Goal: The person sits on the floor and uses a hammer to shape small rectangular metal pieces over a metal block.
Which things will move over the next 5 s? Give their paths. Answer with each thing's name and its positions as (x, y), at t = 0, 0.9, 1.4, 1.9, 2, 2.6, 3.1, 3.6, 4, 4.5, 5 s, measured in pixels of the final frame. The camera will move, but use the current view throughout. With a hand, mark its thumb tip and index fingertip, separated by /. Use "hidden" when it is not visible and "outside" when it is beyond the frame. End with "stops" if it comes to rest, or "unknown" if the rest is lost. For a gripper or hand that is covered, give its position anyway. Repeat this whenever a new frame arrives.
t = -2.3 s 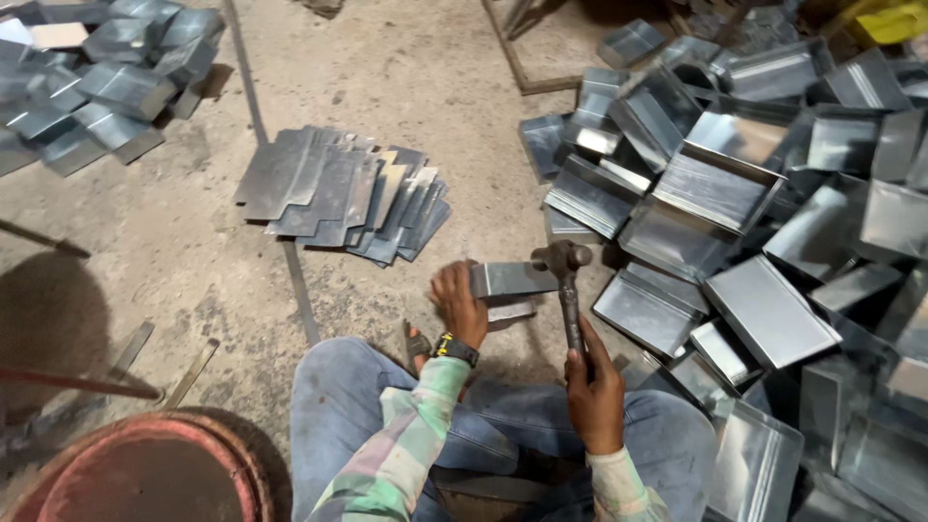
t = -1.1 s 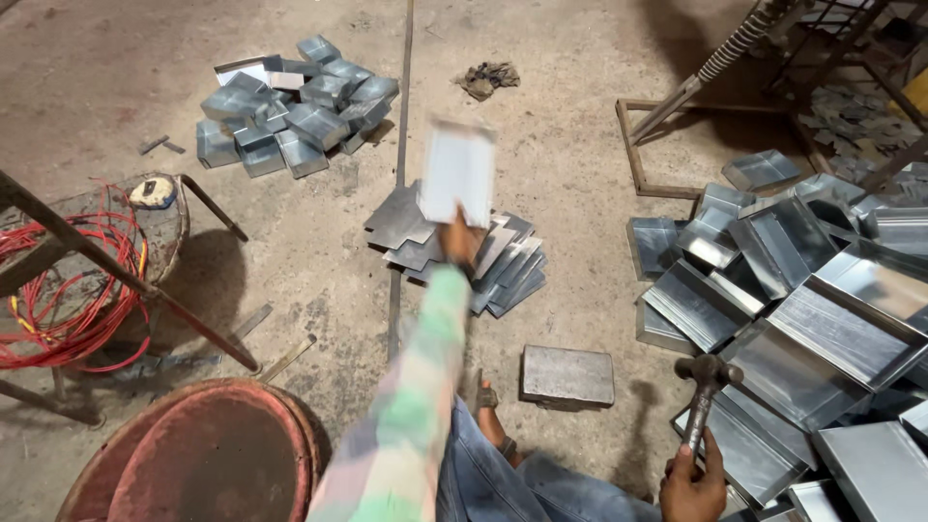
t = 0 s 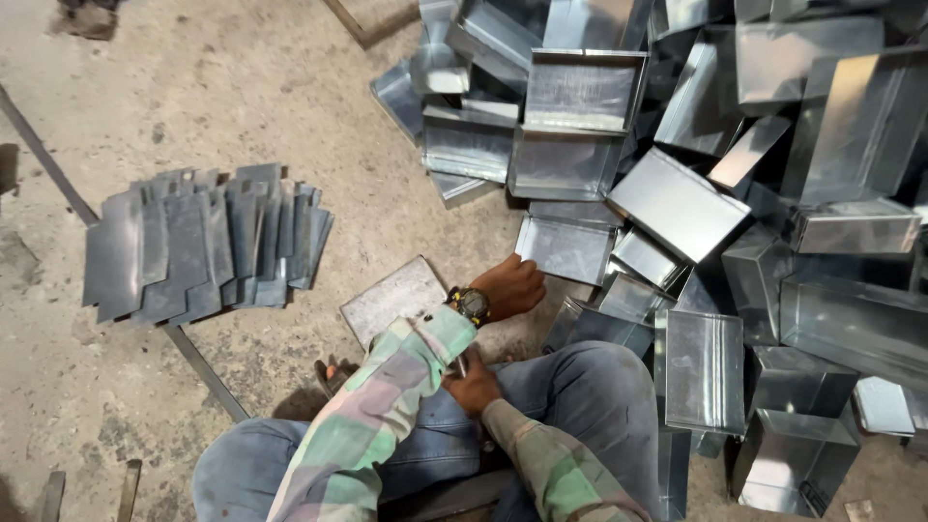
ball-peen hammer: (461, 362) (460, 355) (459, 351) (473, 352) (483, 338) (479, 283) (467, 268) (454, 270) (466, 274) (476, 278) (474, 276)
shallow sheet-metal tray: (563, 162) (559, 158) (425, 249) (382, 290) (383, 295) (388, 289) (390, 288) (388, 289) (387, 264) (395, 295) (369, 296)
left hand: (528, 293)/(523, 290) (532, 194)/(530, 189) (421, 307)/(424, 294) (411, 314)/(386, 300) (400, 286)/(354, 266) (401, 287)/(356, 255) (403, 288)/(358, 256) (395, 284)/(353, 253) (391, 263)/(352, 238) (363, 288)/(343, 283) (399, 281)/(346, 257)
right hand: (444, 377)/(461, 353) (442, 384)/(456, 353) (450, 368)/(462, 353) (463, 340)/(465, 340) (472, 332)/(478, 324) (469, 331)/(491, 291) (471, 312)/(480, 273) (460, 302)/(462, 267) (467, 317)/(477, 282) (477, 312)/(484, 280) (475, 312)/(483, 279)

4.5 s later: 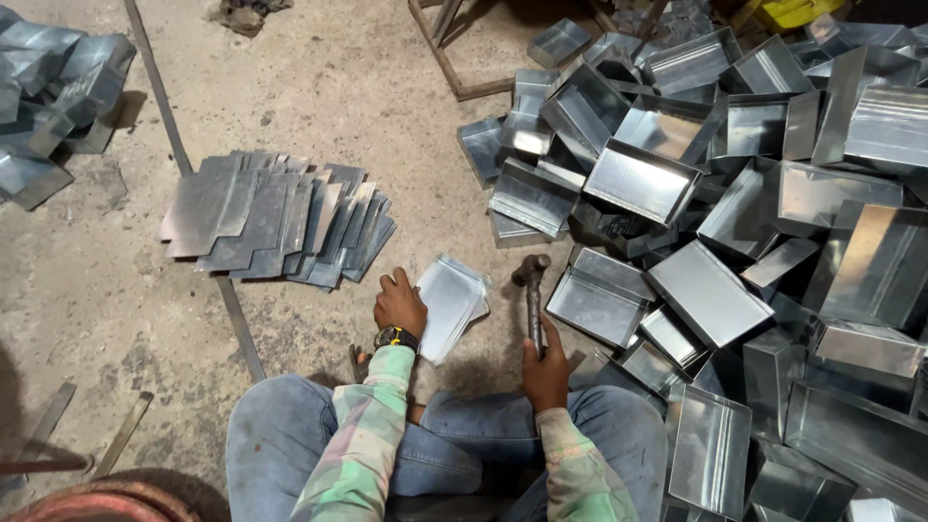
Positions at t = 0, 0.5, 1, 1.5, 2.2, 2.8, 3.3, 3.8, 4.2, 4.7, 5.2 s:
ball-peen hammer: (534, 307) (536, 303) (509, 289) (501, 294) (508, 309) (553, 289) (530, 307) (475, 312) (467, 314) (517, 318) (513, 290)
shallow sheet-metal tray: (445, 304) (426, 297) (431, 275) (434, 281) (446, 315) (435, 290) (442, 293) (461, 281) (469, 287) (457, 288) (452, 285)
left hand: (416, 290)/(400, 280) (455, 293)/(414, 257) (454, 273)/(420, 236) (457, 277)/(425, 238) (452, 300)/(443, 273) (451, 299)/(443, 276) (430, 295)/(425, 259) (423, 311)/(407, 285) (429, 312)/(414, 285) (424, 292)/(422, 267) (445, 268)/(444, 258)
right hand: (526, 338)/(541, 311) (527, 336)/(543, 309) (509, 331)/(520, 298) (504, 332)/(512, 305) (509, 344)/(517, 319) (545, 344)/(561, 312) (532, 356)/(540, 322) (482, 353)/(491, 323) (477, 353)/(484, 324) (520, 366)/(531, 326) (517, 331)/(520, 290)

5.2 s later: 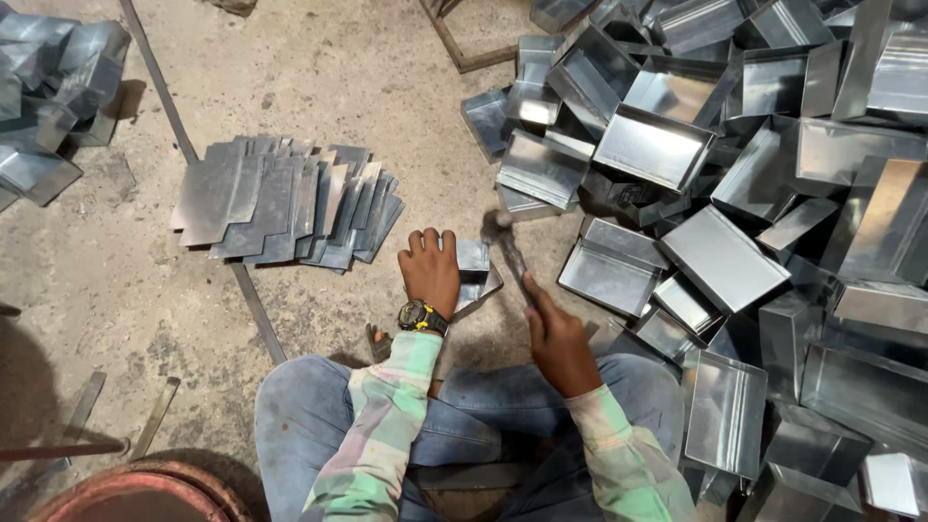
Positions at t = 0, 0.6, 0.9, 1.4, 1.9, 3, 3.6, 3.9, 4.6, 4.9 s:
ball-peen hammer: (518, 268) (519, 281) (536, 286) (522, 282) (535, 280) (514, 285) (462, 290) (522, 282) (453, 285) (473, 294)
shallow sheet-metal tray: (455, 267) (456, 266) (454, 259) (467, 257) (437, 280) (431, 274) (465, 271) stops
left hand: (447, 249)/(445, 239) (445, 252)/(444, 239) (424, 273)/(410, 251) (433, 277)/(426, 257) (436, 274)/(439, 263) (433, 282)/(426, 263) (450, 295)/(435, 274) stops
right hand: (523, 308)/(524, 268) (532, 324)/(534, 290) (542, 332)/(547, 296) (531, 325)/(536, 290) (544, 329)/(553, 292) (524, 331)/(529, 294) (483, 328)/(480, 293) (527, 332)/(537, 292) (475, 317)/(468, 284) (490, 329)/(488, 293)

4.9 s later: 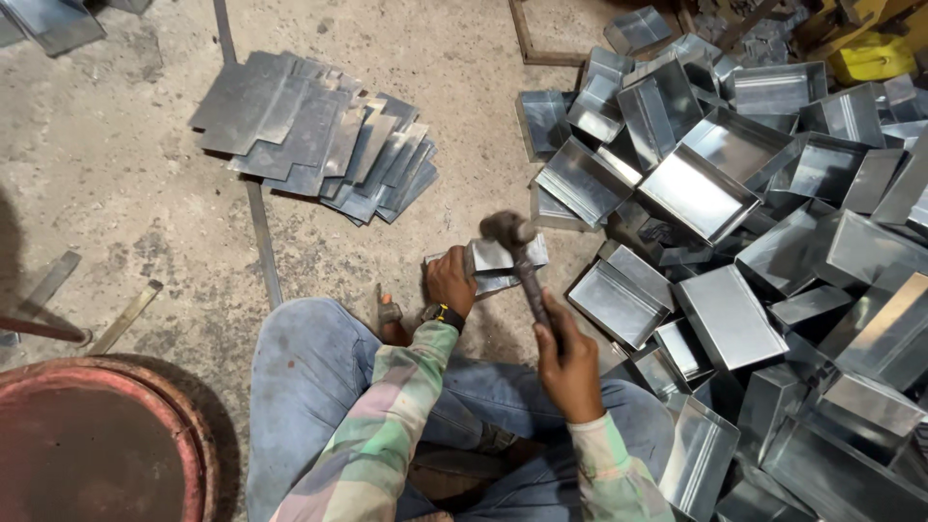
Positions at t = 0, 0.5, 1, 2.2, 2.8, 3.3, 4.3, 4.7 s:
ball-peen hammer: (529, 283) (554, 296) (586, 303) (566, 295) (551, 292) (506, 265) (548, 304) (707, 314)
shallow sheet-metal tray: (497, 257) (498, 256) (480, 263) (507, 254) (502, 252) (497, 258) (494, 276) (477, 318)
left hand: (471, 274)/(463, 252) (464, 273)/(458, 248) (479, 262)/(485, 244) (501, 245)/(508, 231) (463, 267)/(460, 238) (468, 274)/(461, 247) (462, 268)/(455, 262) (467, 308)/(473, 331)
right hand: (537, 321)/(544, 286) (552, 341)/(565, 311) (578, 339)/(592, 314) (562, 338)/(576, 310) (550, 342)/(568, 307) (522, 310)/(520, 276) (546, 348)/(561, 315) (631, 351)/(674, 342)

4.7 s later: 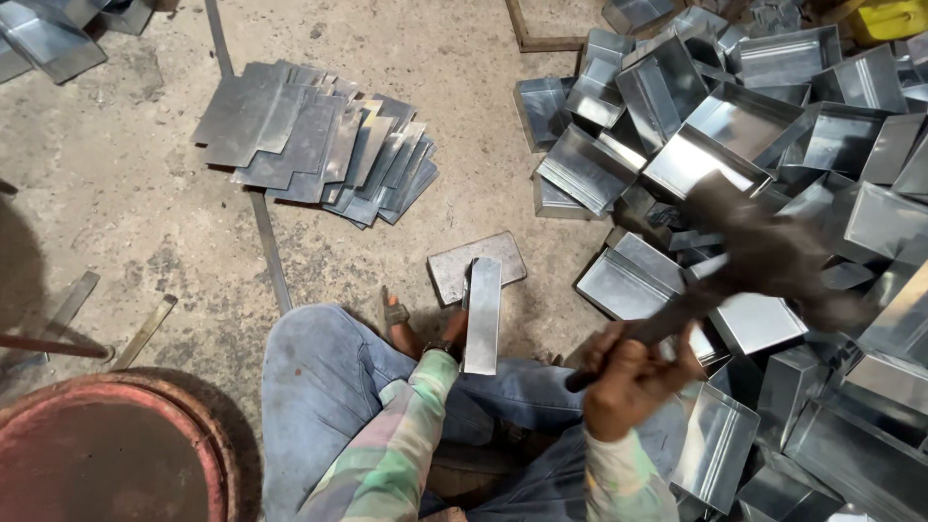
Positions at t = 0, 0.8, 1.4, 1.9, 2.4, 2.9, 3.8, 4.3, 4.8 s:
ball-peen hammer: (703, 297) (542, 309) (578, 315) (543, 325) (523, 321) (521, 317) (522, 326) (522, 331) (574, 302)
shallow sheet-metal tray: (483, 315) (479, 310) outside outside stops
shallow sheet-metal tray: (628, 290) (628, 290) (628, 290) (628, 290) (628, 290) (628, 290) (620, 290) (538, 270) (496, 270)
left hand: (474, 306)/(481, 328) (472, 299)/(476, 307) (222, 41)/(212, 85) (433, 252)/(427, 255) (427, 242)/(428, 247) (416, 241)/(418, 244) (575, 297)/(569, 297) (504, 288)/(507, 286) (503, 272)/(488, 243)
right hand: (628, 340)/(672, 328) (547, 346)/(553, 318) (575, 345)/(585, 322) (546, 353)/(552, 331) (531, 348)/(532, 328) (523, 353)/(527, 331) (514, 349)/(526, 336) (526, 348)/(529, 334) (566, 325)/(583, 310)

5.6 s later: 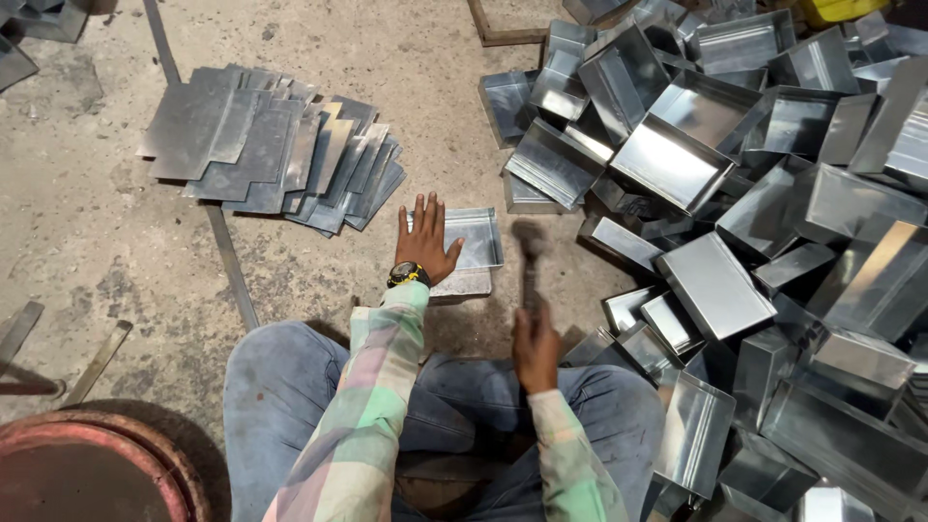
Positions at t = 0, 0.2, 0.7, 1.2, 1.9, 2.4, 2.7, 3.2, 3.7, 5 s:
ball-peen hammer: (529, 283) (530, 304) (520, 288) (523, 284) (548, 293) (515, 299) (548, 292) (532, 300) (547, 293) (487, 292)
shallow sheet-metal tray: (454, 239) (452, 239) (446, 242) (452, 280) (467, 262) (453, 238) (461, 253) (447, 275) (449, 268) (478, 259)
left hand: (461, 239)/(438, 200) (456, 245)/(440, 200) (455, 250)/(439, 205) (455, 297)/(445, 242) (477, 273)/(463, 228) (466, 258)/(461, 240) (462, 276)/(465, 251) (449, 289)/(449, 262) (453, 265)/(454, 251) (449, 277)/(442, 258)
right hand: (520, 312)/(530, 295) (527, 317)/(522, 306) (519, 308)/(524, 293) (523, 301)/(524, 292) (543, 315)/(544, 296) (512, 320)/(523, 303) (544, 317)/(544, 294) (542, 308)/(524, 293) (542, 315)/(538, 294) (492, 334)/(498, 317)

